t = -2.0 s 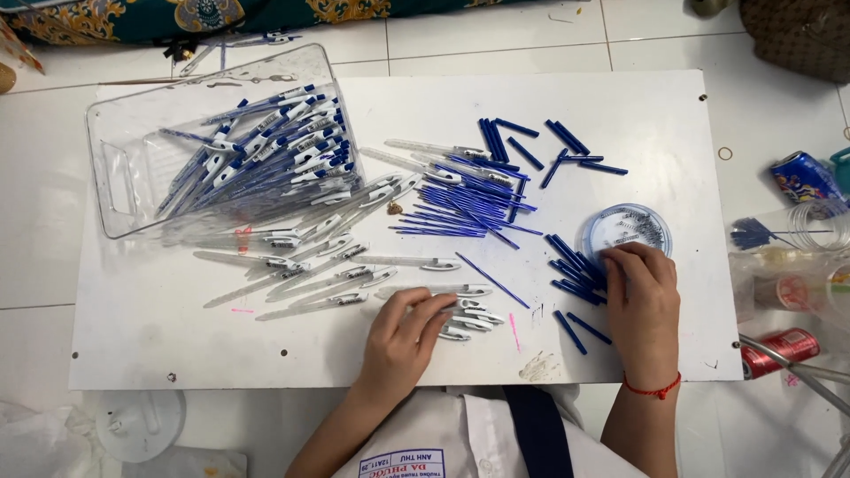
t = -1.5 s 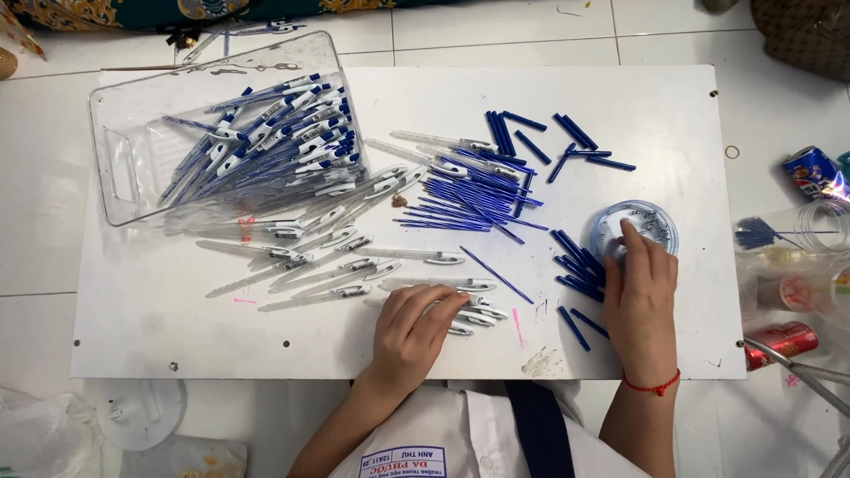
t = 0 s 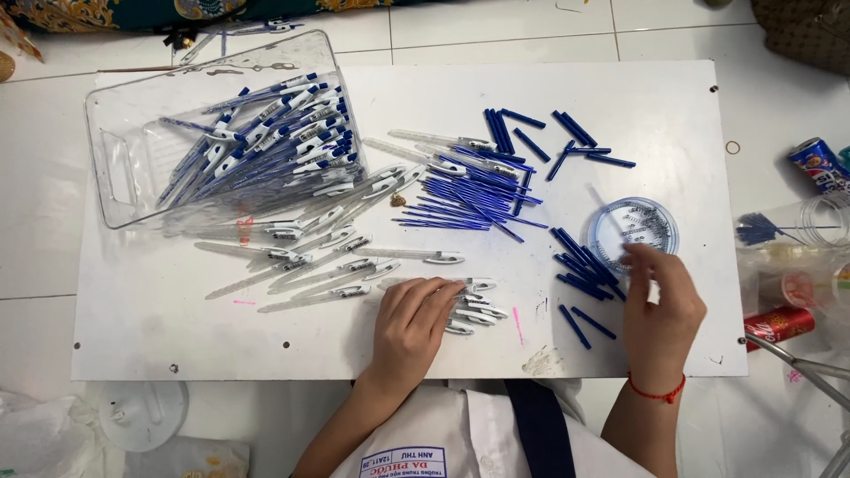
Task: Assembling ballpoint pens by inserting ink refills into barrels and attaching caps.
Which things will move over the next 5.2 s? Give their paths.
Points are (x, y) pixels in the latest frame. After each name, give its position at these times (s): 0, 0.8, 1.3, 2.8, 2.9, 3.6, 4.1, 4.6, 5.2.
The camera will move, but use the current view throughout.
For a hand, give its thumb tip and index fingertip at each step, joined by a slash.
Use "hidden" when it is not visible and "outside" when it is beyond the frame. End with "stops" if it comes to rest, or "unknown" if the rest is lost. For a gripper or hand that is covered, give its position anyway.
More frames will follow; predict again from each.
clear pen barrel with white clip: (438, 289) (440, 289) (438, 289) (446, 299) (446, 300) (446, 301) (446, 302) (446, 303) (443, 310)
thin blue ink refill: (610, 220) (562, 242) (562, 244) (571, 269) (545, 286) (526, 299) (521, 304) hidden hidden
dark blue pen plunger tube: (574, 327) (574, 327) (574, 327) (574, 327) (574, 327) hidden hidden hidden (558, 314)
left hand: (455, 294)/(459, 282) (456, 297)/(466, 282) (457, 298)/(467, 283) (468, 302)/(473, 297) (467, 301)/(472, 296) (464, 301)/(473, 296) (465, 302)/(472, 296) (467, 304)/(469, 298) (456, 312)/(458, 303)
right hand: (641, 257)/(629, 248) (602, 263)/(605, 252) (607, 265)/(615, 240) (587, 276)/(580, 270) (587, 281)/(578, 282) (545, 308)/(541, 291) (554, 307)/(550, 300) (544, 317)/(532, 292) (563, 327)/(559, 298)

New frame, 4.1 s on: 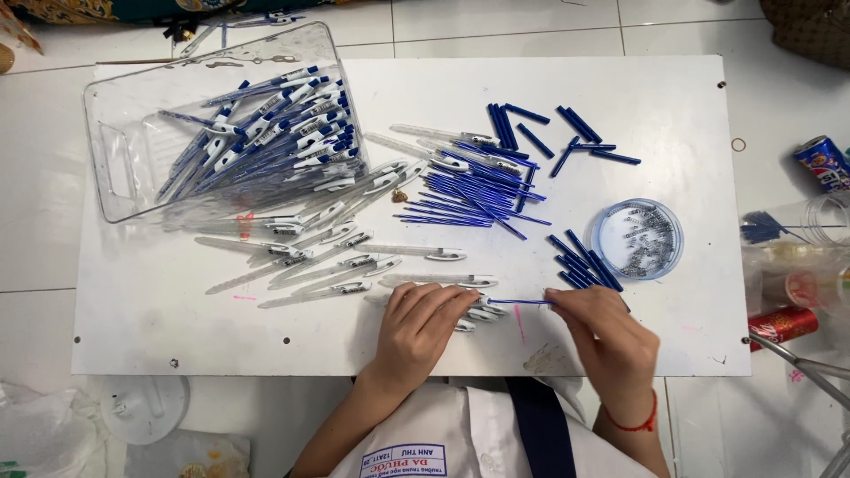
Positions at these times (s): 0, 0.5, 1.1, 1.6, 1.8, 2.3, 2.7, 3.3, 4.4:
clear pen barrel with white clip: (448, 299) (447, 300) (444, 307) (451, 312) (453, 311) (457, 319) (463, 330) (459, 318) (465, 330)
dark blue pen plunger tube: hidden hidden (560, 312) (529, 321) (532, 319) (529, 321) (526, 336) (517, 324) (507, 336)
left hand: (466, 299)/(474, 293) (468, 301)/(470, 295) (458, 309)/(460, 300) (473, 320)/(472, 305) (478, 322)/(475, 304) (480, 327)/(481, 312) (483, 339)/(483, 329) (477, 328)/(471, 312) (486, 339)/(472, 325)
right hand: (556, 305)/(553, 298) (546, 315)/(534, 289) (565, 325)/(561, 296) (523, 327)/(525, 315) (525, 327)/(528, 313) (517, 329)/(514, 316) (510, 346)/(513, 351) (536, 332)/(530, 320) (512, 347)/(511, 338)

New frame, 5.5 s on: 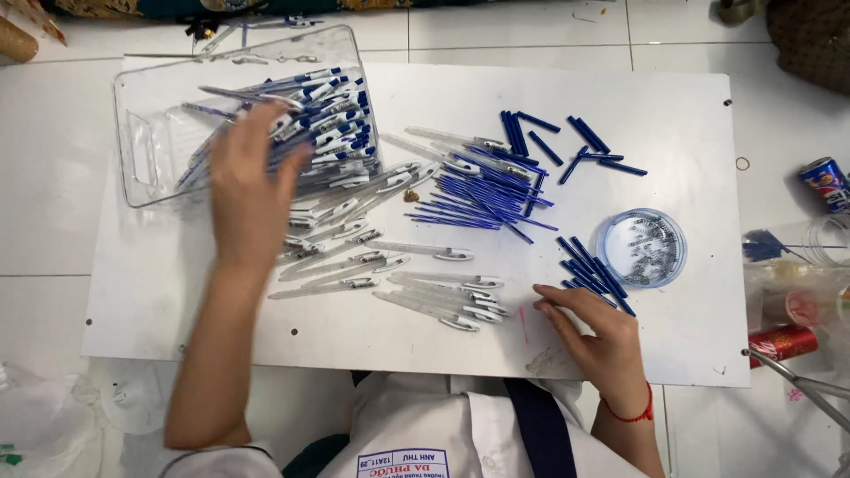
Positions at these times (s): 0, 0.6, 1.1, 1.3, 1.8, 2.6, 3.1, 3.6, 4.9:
clear pen barrel with white clip: (252, 97) (219, 92) stops
clear pen barrel with white clip: (420, 251) (424, 263) (475, 286) (470, 285) (472, 285) stops
left hand: (306, 143)/(285, 105) (396, 271)/(438, 243) (477, 294)/(486, 282) (473, 290)/(481, 280) (472, 290)/(482, 279) (475, 296)/(488, 282) stops
right hand: (543, 310)/(537, 291) (634, 267)/(629, 247) (621, 262)/(624, 254) (628, 260)/(621, 257) (618, 259)/(627, 243) (605, 262)/(609, 245) (644, 257)/(656, 243) (645, 254)/(650, 241) (654, 255)/(640, 248)

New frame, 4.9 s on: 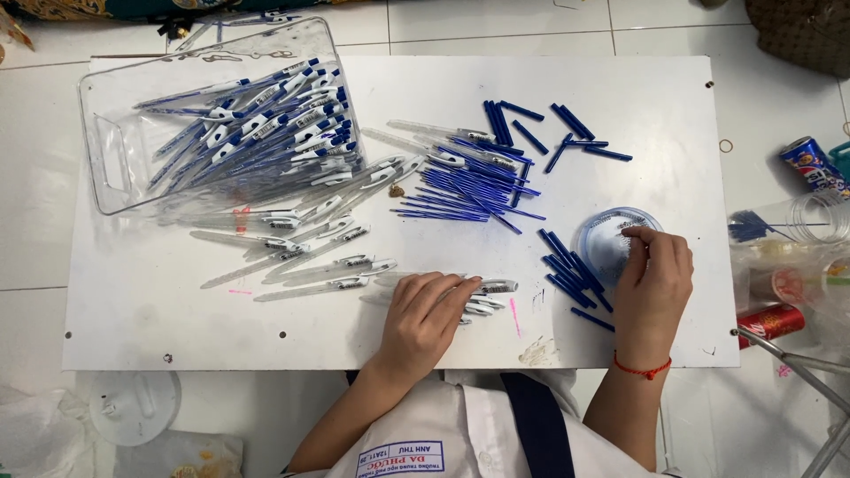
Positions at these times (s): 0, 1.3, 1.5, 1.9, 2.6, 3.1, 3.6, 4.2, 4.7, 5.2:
clear pen barrel with white clip: (465, 284) (439, 307) (441, 320) (442, 322) (447, 317) (450, 323) (437, 322) (444, 322) stops
small metal spring: hidden (577, 257) (482, 299) (479, 305) (483, 297) (481, 303) (510, 296) (483, 305) (501, 318) (499, 319)
left hand: (466, 288)/(475, 279) (455, 295)/(472, 278) (455, 308)/(477, 290) (449, 302)/(475, 296) (467, 298)/(472, 297) (478, 303)/(474, 297) (466, 301)/(467, 300) (476, 301)/(473, 295) (468, 302)/(477, 286) (478, 303)/(479, 287)
right hand: (641, 242)/(627, 236) (574, 269)/(586, 253) (487, 309)/(486, 301) (487, 312)/(482, 307) (494, 313)/(491, 293) (496, 311)/(498, 302) (522, 301)/(531, 295) (498, 311)/(491, 306) (521, 318)/(517, 318) (507, 325)/(508, 302)

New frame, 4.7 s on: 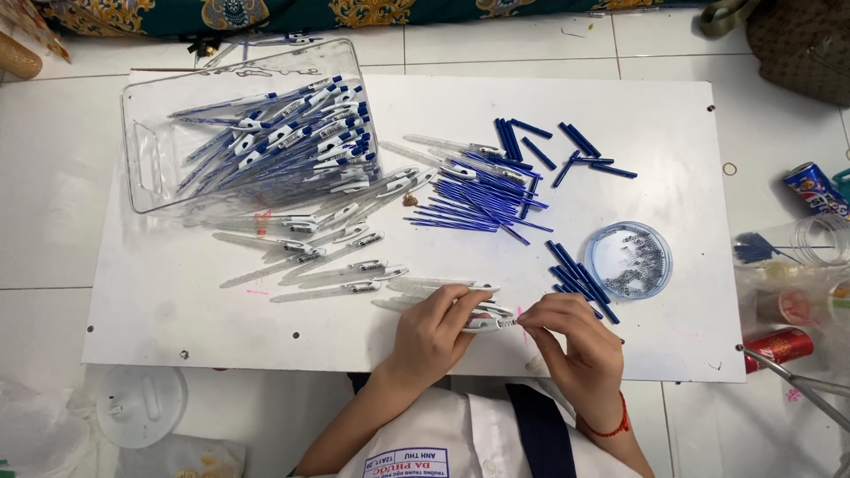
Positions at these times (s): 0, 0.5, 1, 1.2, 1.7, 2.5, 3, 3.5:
clear pen barrel with white clip: (453, 324) (458, 325) (440, 324) (429, 321) (437, 323) (463, 310) (466, 306) (467, 303)
dark blue pen plunger tube: hidden hidden hidden hidden (564, 274) (534, 291) (523, 304) (530, 301)
left hand: (476, 308)/(485, 292) (485, 309)/(487, 293) (464, 315)/(477, 293) (457, 319)/(467, 293) (465, 333)/(471, 295) (488, 316)/(487, 295) (479, 301)/(490, 290) (485, 302)/(491, 285)
right hand: (528, 323)/(524, 323) (513, 330)/(515, 307) (603, 287)/(577, 281) (593, 281)/(568, 276) (565, 273)/(564, 266) (540, 296)/(531, 293) (518, 314)/(511, 297) (541, 304)/(539, 297)

